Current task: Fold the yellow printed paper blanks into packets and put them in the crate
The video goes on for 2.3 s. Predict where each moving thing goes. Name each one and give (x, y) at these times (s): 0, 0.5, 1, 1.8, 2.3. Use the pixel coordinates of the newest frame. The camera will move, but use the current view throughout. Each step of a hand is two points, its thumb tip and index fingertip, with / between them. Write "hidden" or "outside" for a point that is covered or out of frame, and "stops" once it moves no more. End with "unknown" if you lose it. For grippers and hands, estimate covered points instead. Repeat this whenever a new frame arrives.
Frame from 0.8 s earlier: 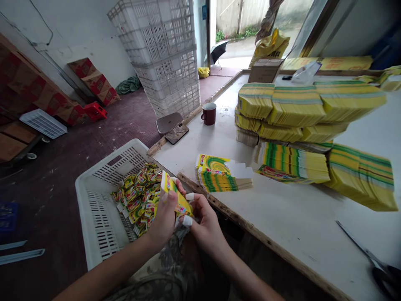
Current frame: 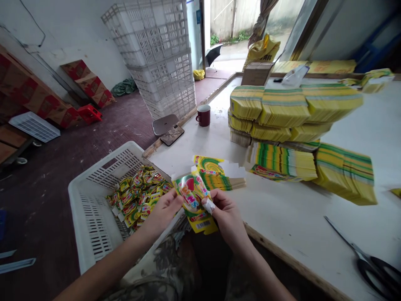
yellow printed paper packet blank: (195, 201) (190, 209) (198, 213) (192, 218) (192, 215)
left hand: (182, 190)/(192, 191) (199, 225)/(193, 191) (194, 222)/(198, 199) (189, 229)/(191, 196) (190, 226)/(192, 194)
right hand: (202, 201)/(208, 207) (207, 206)/(219, 179) (200, 200)/(194, 188) (197, 234)/(191, 223) (193, 230)/(189, 221)

